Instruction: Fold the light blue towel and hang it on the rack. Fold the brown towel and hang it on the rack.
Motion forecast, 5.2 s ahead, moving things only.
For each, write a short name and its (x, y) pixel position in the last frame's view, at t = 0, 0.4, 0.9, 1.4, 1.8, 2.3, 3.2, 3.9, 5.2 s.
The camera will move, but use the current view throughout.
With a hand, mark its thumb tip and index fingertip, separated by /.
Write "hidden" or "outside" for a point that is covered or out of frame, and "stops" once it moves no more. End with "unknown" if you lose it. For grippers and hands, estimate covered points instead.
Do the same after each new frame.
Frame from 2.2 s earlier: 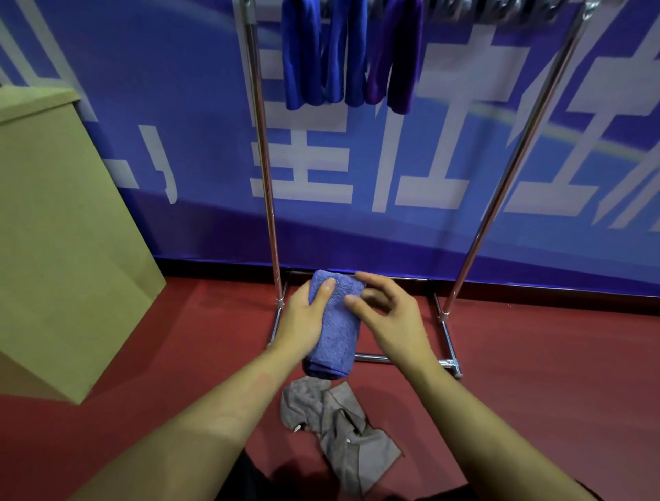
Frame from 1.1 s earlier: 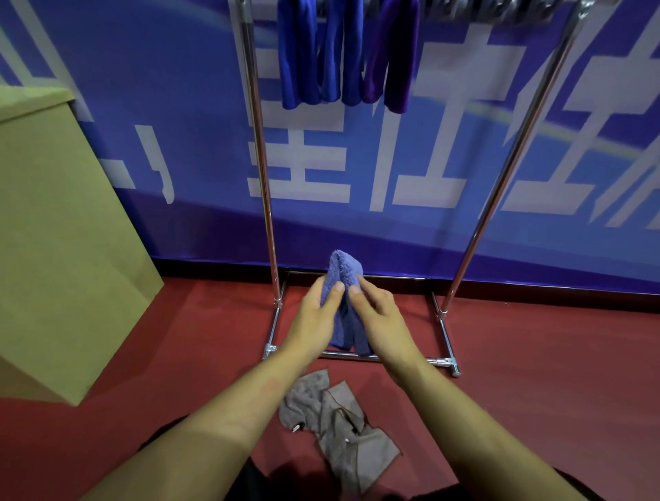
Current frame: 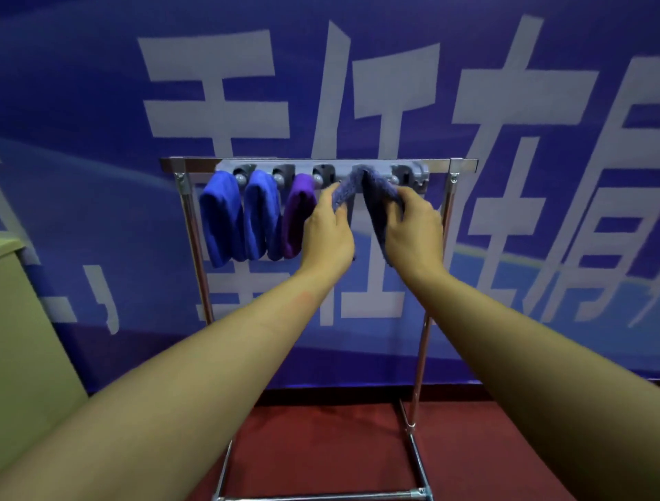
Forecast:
light blue towel: (367, 191) (348, 185) (345, 210) stops
left hand: (338, 203)/(339, 183) (321, 202)/(323, 180) (336, 233)/(339, 226) (316, 265)/(308, 247) (283, 396)/(278, 371) outside/(258, 500) outside outside outside
right hand: (397, 197)/(387, 195) (375, 195)/(363, 193) (357, 227)/(351, 221) (353, 251)/(359, 235) (314, 398)/(324, 374) outside outside outside (316, 405)/(298, 408)

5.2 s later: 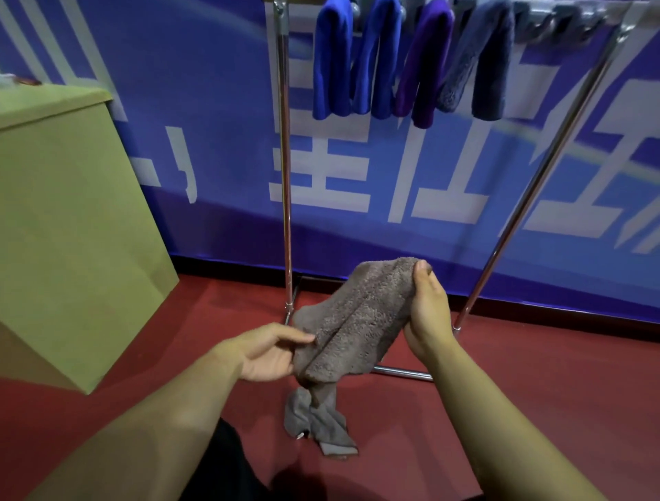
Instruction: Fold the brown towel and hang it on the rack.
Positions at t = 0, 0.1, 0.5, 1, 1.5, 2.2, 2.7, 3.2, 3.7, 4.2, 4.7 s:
brown towel: (356, 320) (356, 330) (355, 325) (352, 340) (368, 315) (377, 303) (379, 308) (374, 315) (374, 321) (364, 331) (364, 329)
left hand: (315, 346)/(332, 340) (314, 353)/(325, 349) (306, 309)/(312, 304) (291, 292)/(283, 287) (302, 294)/(301, 278) (304, 273)/(301, 260) (310, 273)/(307, 255) (311, 296)/(301, 252) (307, 312)/(286, 284) (298, 318)/(305, 304) (300, 299)/(294, 286)
right hand: (417, 261)/(398, 262) (420, 262)/(399, 263) (410, 289)/(400, 282) (423, 301)/(417, 294) (437, 292)/(435, 283) (458, 277)/(459, 270) (452, 282)/(454, 270) (431, 308)/(448, 271) (433, 315)/(432, 306) (423, 332)/(423, 319) (429, 309)/(438, 303)

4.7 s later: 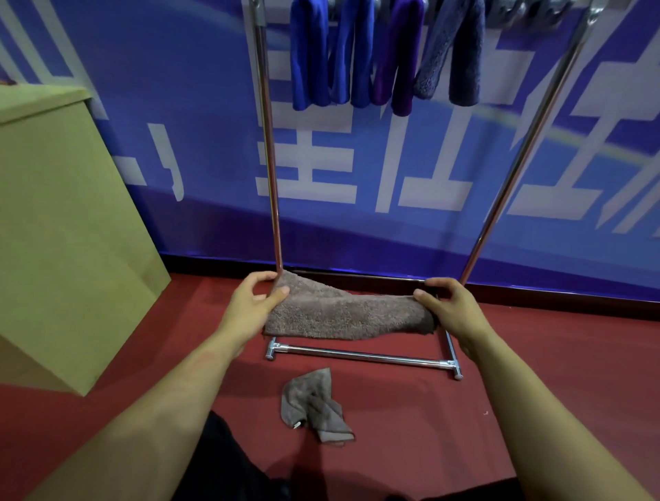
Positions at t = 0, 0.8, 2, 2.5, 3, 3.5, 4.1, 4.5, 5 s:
brown towel: (349, 313) (353, 292) (349, 291) (350, 294) (305, 333) (326, 364) (317, 350) (329, 346) (348, 327)
left hand: (287, 289)/(281, 277) (277, 266)/(276, 263) (288, 276)/(278, 262) (287, 272)/(258, 254) (322, 303)/(315, 286) (335, 314)/(331, 294) (293, 285)/(285, 275) (316, 322)/(326, 324) (335, 291)/(349, 308)
right hand: (413, 293)/(422, 287) (432, 265)/(433, 262) (416, 275)/(423, 265) (411, 287)/(423, 272) (380, 319)/(385, 302) (336, 355)/(338, 325) (326, 354)/(320, 313) (337, 312)/(337, 287) (354, 305)/(361, 280)

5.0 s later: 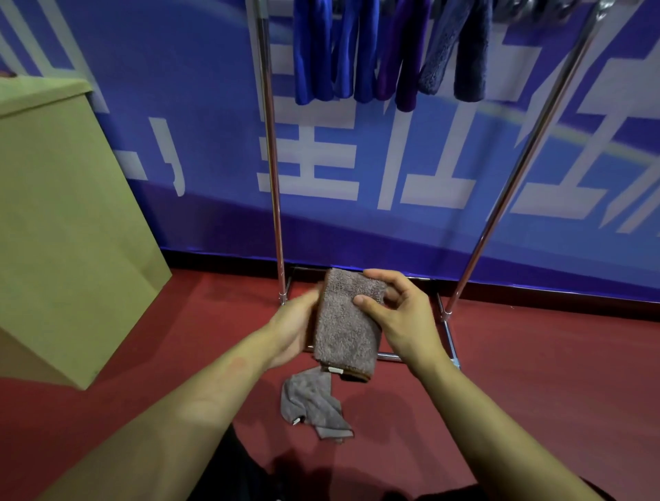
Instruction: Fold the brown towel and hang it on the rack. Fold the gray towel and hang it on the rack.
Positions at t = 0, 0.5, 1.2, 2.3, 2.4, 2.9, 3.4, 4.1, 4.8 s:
brown towel: (349, 324) (337, 326) (371, 308) (453, 189) (478, 150) outside (522, 8) (508, 61) (508, 61)
left hand: (336, 288)/(350, 305) (338, 278)/(340, 285) (367, 291)/(364, 282) (431, 199)/(439, 176) (446, 162)/(454, 134) (527, 2)/outside (484, 42)/(493, 14) (482, 106)/(477, 96) (329, 336)/(325, 340)
right hand: (355, 302)/(363, 277) (361, 285)/(370, 279) (378, 284)/(367, 290) (474, 208)/(461, 193) (509, 164)/(498, 146) outside (547, 45)/(535, 16) (510, 98)/(510, 92) (364, 335)/(371, 332)

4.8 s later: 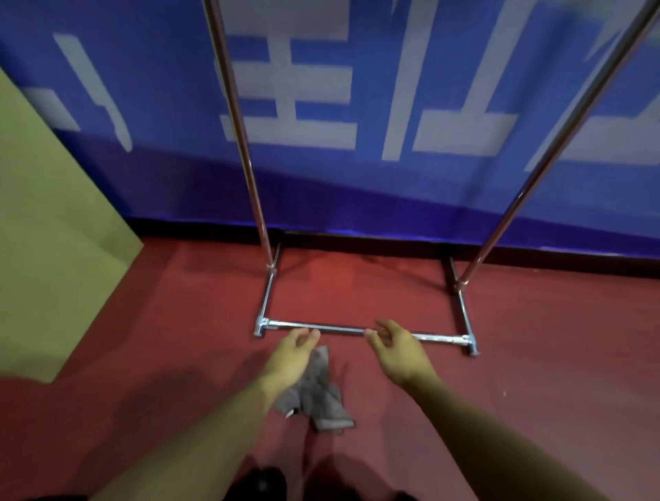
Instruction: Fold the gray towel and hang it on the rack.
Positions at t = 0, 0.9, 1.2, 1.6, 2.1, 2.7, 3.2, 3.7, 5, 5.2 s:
gray towel: (315, 393) (308, 375) (311, 387) (314, 391) (311, 352) (348, 354) (346, 396) (339, 371) (334, 348) (345, 348)
left hand: (320, 333)/(316, 335) (300, 378)/(283, 370) (302, 393)/(290, 390) (319, 392)/(315, 388) (316, 321)/(317, 344) (360, 308)/(358, 298) (377, 347)/(379, 319) (327, 268)/(331, 274) (327, 283)/(327, 288) (305, 270)/(306, 273)
right hand: (364, 334)/(374, 325) (318, 387)/(335, 382) (317, 385)/(329, 395) (321, 379)/(325, 390) (327, 314)/(338, 318) (356, 268)/(371, 278) (370, 276)/(371, 289) (421, 253)/(326, 307) (373, 282)/(374, 293) (414, 265)/(413, 276)

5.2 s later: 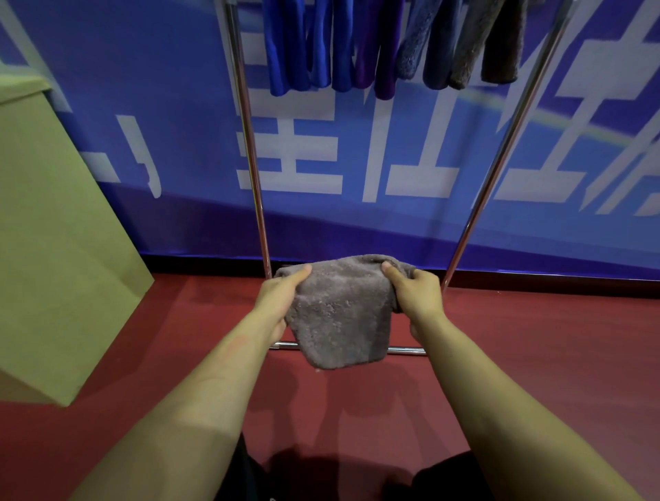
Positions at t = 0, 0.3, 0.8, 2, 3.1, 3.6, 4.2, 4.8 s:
gray towel: (342, 308) (350, 298) (351, 297) (351, 274) (350, 282) (350, 282) (353, 298) (352, 306)
left hand: (312, 270)/(313, 274) (301, 275)/(306, 265) (286, 258)/(279, 253) (265, 240)/(260, 241) (290, 273)/(290, 268) (293, 280)/(300, 272) (290, 293)/(298, 290) (286, 295)/(296, 294)
right hand: (384, 264)/(385, 273) (398, 255)/(397, 272) (410, 259)/(409, 268) (435, 234)/(439, 231) (403, 275)/(419, 254) (403, 268)/(391, 265) (417, 271)/(409, 276) (412, 292)/(404, 296)

